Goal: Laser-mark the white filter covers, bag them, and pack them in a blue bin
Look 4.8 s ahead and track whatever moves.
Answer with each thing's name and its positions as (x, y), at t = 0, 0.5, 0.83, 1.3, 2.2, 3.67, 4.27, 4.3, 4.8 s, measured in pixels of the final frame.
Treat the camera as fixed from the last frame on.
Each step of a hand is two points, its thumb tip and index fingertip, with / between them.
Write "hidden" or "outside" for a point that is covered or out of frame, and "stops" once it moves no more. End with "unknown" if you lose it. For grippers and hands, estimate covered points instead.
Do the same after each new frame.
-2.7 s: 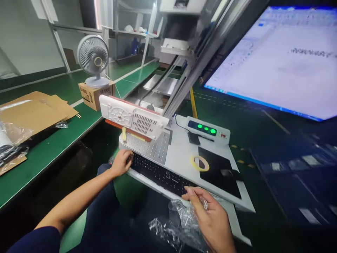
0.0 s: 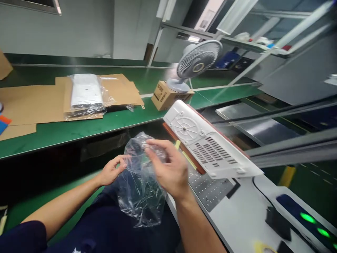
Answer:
clear plastic bag: (141, 183) (139, 171) (124, 175) (143, 177) (139, 187) (177, 194) (181, 193) (180, 193) (181, 189)
left hand: (126, 165)/(125, 169) (125, 166)/(124, 169) (117, 156)/(119, 159) (130, 149)/(129, 152) (124, 169)/(130, 169) (172, 133)/(168, 128) (181, 117)/(174, 111) stops
right hand: (149, 150)/(148, 142) (155, 134)/(159, 121) (142, 195)/(145, 178) (160, 184)/(157, 182) (154, 206)/(152, 204) (230, 179)/(228, 187) (222, 170)/(221, 174) stops

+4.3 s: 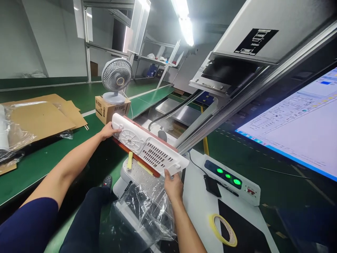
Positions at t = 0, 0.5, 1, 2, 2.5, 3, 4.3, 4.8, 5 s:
white filter cover: (147, 146) (147, 145) (141, 154) outside hidden hidden (11, 167) (18, 121) (17, 120)
clear plastic bag: (145, 214) (145, 208) (141, 222) outside (90, 221) (80, 219) (22, 173) (24, 123) (22, 123)
left hand: (122, 131)/(116, 126) (121, 131)/(115, 126) (109, 138)/(105, 130) outside unknown
right hand: (166, 169)/(168, 171) (167, 169)/(168, 171) (165, 182)/(166, 183) (90, 188)/(94, 182) (94, 188)/(98, 189) (86, 180)/(89, 179) outside unknown

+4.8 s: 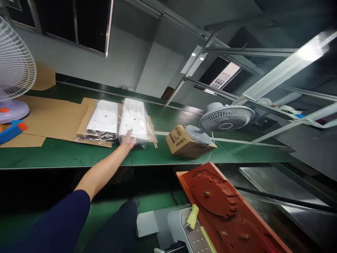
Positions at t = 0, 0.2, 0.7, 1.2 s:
left hand: (132, 127)/(133, 129) (133, 124)/(134, 125) (143, 242)/(141, 232) outside

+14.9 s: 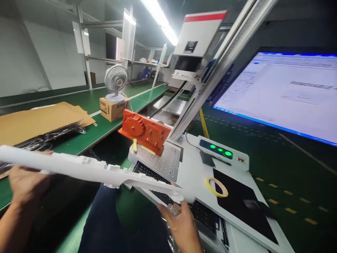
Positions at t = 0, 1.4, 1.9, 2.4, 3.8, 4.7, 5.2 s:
white filter cover: (97, 172) (149, 134) (150, 131) (148, 130) (150, 130) (149, 130) (148, 129)
clear plastic bag: (174, 235) (175, 180) (177, 176) (183, 186) (190, 190) (196, 210) outside
left hand: (67, 164)/(52, 157) (125, 124)/(120, 117) (126, 123)/(121, 117) (125, 123)/(120, 117) (140, 123)/(138, 115) (141, 129)/(140, 121) (184, 213)/(182, 201)
right hand: (162, 199)/(171, 186) (168, 152)/(171, 157) (170, 148)/(174, 152) (170, 146)/(174, 149) (171, 145)/(174, 147) (173, 159)/(174, 163) outside

